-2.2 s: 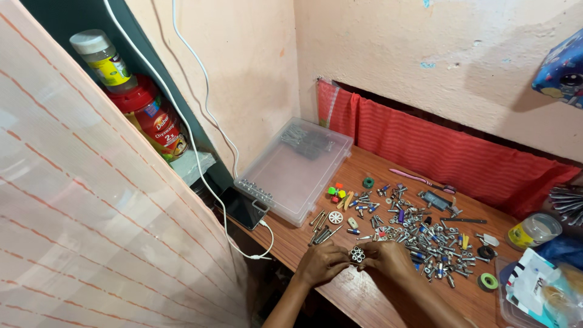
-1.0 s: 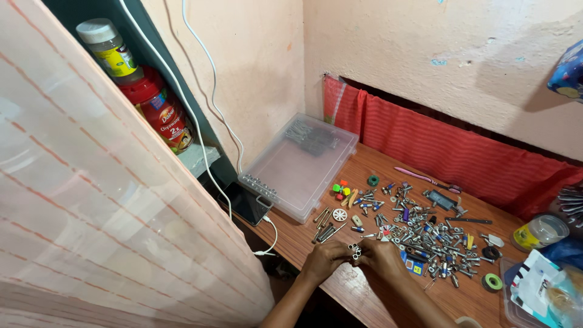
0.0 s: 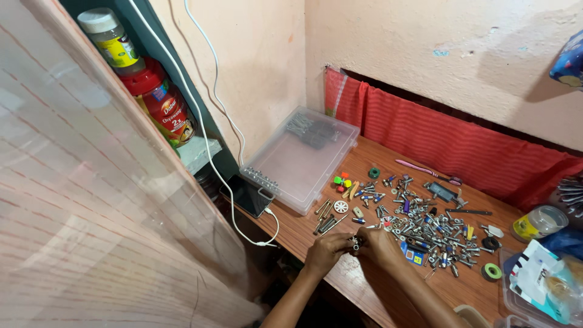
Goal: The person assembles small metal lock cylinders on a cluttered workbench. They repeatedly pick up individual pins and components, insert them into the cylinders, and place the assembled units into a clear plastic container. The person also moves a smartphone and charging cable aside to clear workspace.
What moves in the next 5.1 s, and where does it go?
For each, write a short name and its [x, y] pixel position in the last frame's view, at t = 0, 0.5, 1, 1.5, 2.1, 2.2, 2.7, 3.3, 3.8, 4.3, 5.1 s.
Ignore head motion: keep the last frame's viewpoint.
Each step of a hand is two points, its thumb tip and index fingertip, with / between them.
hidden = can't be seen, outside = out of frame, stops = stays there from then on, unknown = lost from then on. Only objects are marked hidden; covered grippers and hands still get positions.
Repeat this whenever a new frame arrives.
left hand: [351, 248]/[353, 241] [355, 249]/[353, 243] [350, 255]/[360, 244] [350, 253]/[357, 246] [354, 253]/[360, 245] [355, 252]/[359, 236] [354, 252]/[351, 229] [354, 249]/[355, 233] [348, 245]/[353, 229] [353, 250]/[353, 228] [355, 249]/[354, 233]
right hand: [358, 251]/[361, 240] [360, 245]/[362, 238] [362, 247]/[362, 238] [365, 244]/[361, 234] [362, 249]/[358, 231] [360, 249]/[357, 231] [361, 243]/[356, 232] [362, 238]/[356, 231] [363, 235]/[357, 229] [360, 238]/[358, 228] [358, 245]/[357, 232]

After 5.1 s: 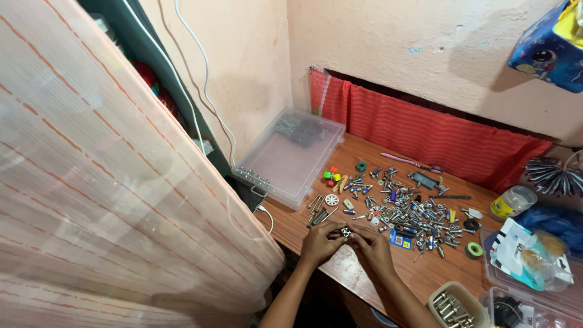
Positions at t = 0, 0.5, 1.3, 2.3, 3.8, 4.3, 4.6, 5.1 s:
bundle of metal cylinders: [345, 232] [348, 230] [348, 223] [286, 171] hidden hidden hidden hidden
clear plastic box lid: [290, 155] [290, 155] [290, 155] [286, 103] [300, 151] stops
left hand: [347, 239]/[346, 224] [343, 239]/[345, 218] [312, 219]/[312, 211] [263, 141]/[257, 137] [343, 213]/[344, 209] [354, 224]/[355, 222] [354, 216]/[355, 205] [356, 214]/[363, 201]
right hand: [350, 236]/[349, 224] [347, 241]/[350, 221] [345, 232]/[348, 218] [289, 179]/[285, 166] [351, 215]/[353, 204] [360, 240]/[359, 232] [360, 235]/[361, 225] [376, 224]/[375, 219]

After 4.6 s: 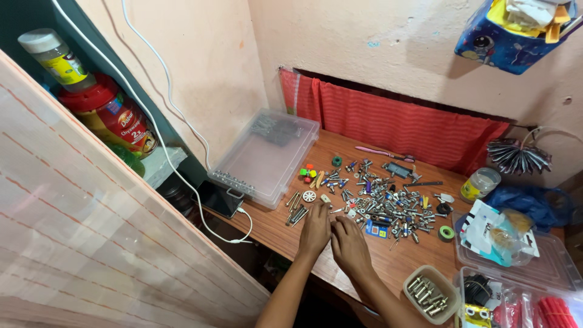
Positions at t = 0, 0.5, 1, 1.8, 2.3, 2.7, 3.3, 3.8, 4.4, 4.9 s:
small metal cylinder with blue band: hidden hidden hidden hidden [332, 245] [327, 241] [328, 221] [328, 220] [323, 223] [328, 221]
left hand: [327, 215]/[328, 205] [329, 213]/[334, 200] [334, 215]/[337, 205] [319, 219]/[323, 209] [320, 234]/[322, 220] [330, 243]/[326, 238] [331, 225]/[326, 219] [329, 225]/[326, 218] [326, 226]/[323, 221] [329, 225]/[327, 218]
right hand: [333, 234]/[333, 224] [348, 222]/[347, 217] [378, 219]/[380, 215] [336, 220]/[336, 213] stops

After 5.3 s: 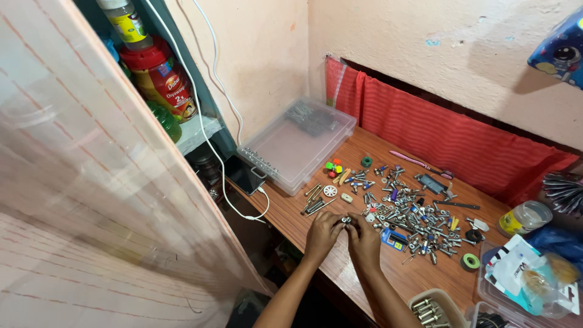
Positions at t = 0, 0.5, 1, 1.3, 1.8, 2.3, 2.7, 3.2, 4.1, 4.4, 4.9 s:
small metal cylinder: hidden hidden hidden hidden [369, 184] [371, 199] [356, 229] [349, 226] stops
small metal cylinder: hidden hidden hidden hidden [356, 180] [342, 199] [327, 218] [342, 226] stops
small metal cylinder: hidden hidden hidden hidden hidden hidden hidden hidden hidden [338, 189] [356, 185]
left hand: [343, 225]/[342, 216] [334, 225]/[339, 207] [338, 187]/[342, 182] [349, 180]/[348, 177] [351, 186]/[348, 179] [343, 209]/[343, 192] [332, 224]/[331, 214] [343, 231]/[337, 222] [329, 210]/[331, 197] [337, 195]/[341, 185] [358, 190]/[358, 181]
right hand: [347, 225]/[350, 214] [354, 224]/[358, 210] [361, 188]/[357, 181] [366, 186]/[362, 176] [369, 193]/[367, 188] [372, 205]/[372, 200] [357, 232]/[357, 226] [348, 234]/[355, 221] [375, 208]/[377, 199] [369, 191]/[373, 188] [369, 189]/[367, 185]

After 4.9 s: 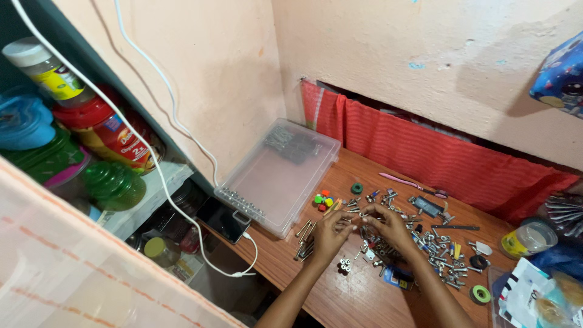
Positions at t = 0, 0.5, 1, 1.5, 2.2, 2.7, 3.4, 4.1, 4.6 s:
small metal cylinder: [352, 221] [351, 231] [333, 262] [338, 264] hidden hidden hidden hidden hidden
small metal cylinder: [363, 216] [358, 230] [345, 262] [347, 265] hidden hidden hidden hidden hidden
small metal cylinder: hidden hidden hidden hidden [350, 217] [339, 202] [325, 247] [340, 283] [338, 270]
small metal cylinder: hidden hidden hidden hidden hidden hidden [364, 258] [346, 277] [347, 274]
left hand: [354, 227]/[353, 216] [354, 234]/[353, 224] [331, 269]/[330, 260] [338, 269]/[336, 259] [347, 223]/[354, 217] [335, 203]/[339, 200] [326, 247]/[328, 241] [344, 286]/[339, 278] [338, 277]/[333, 271]
right hand: [364, 220]/[361, 214] [361, 231]/[355, 226] [349, 275]/[343, 252] [345, 275]/[343, 259] [381, 205]/[377, 197] [375, 189]/[369, 185] [367, 264]/[363, 257] [350, 282]/[350, 277] [349, 280]/[351, 274]

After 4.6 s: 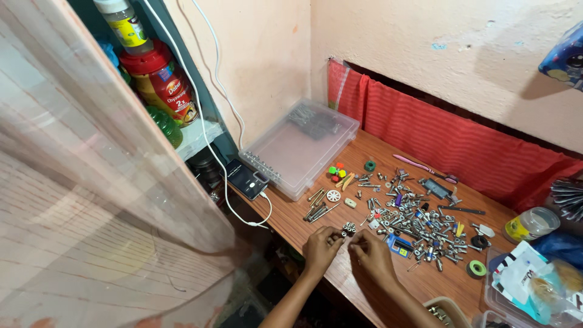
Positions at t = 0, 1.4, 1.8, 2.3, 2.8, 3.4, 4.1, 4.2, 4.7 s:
small metal cylinder with blue band: hidden hidden hidden hidden hidden hidden [430, 226] [437, 222] [444, 205]
left hand: [343, 240]/[339, 235] [345, 239]/[347, 226] [346, 242]/[349, 228] [341, 240]/[350, 219] [380, 212]/[393, 204] [426, 223]/[433, 225] [425, 228]/[428, 224] [437, 225]/[441, 219] [446, 202]/[451, 196]
right hand: [353, 246]/[355, 241] [348, 244]/[352, 228] [350, 247]/[356, 232] [353, 247]/[359, 230] [416, 232]/[417, 223] [432, 236]/[433, 230] [436, 234]/[438, 232] [442, 232]/[441, 230] [443, 215]/[441, 207]

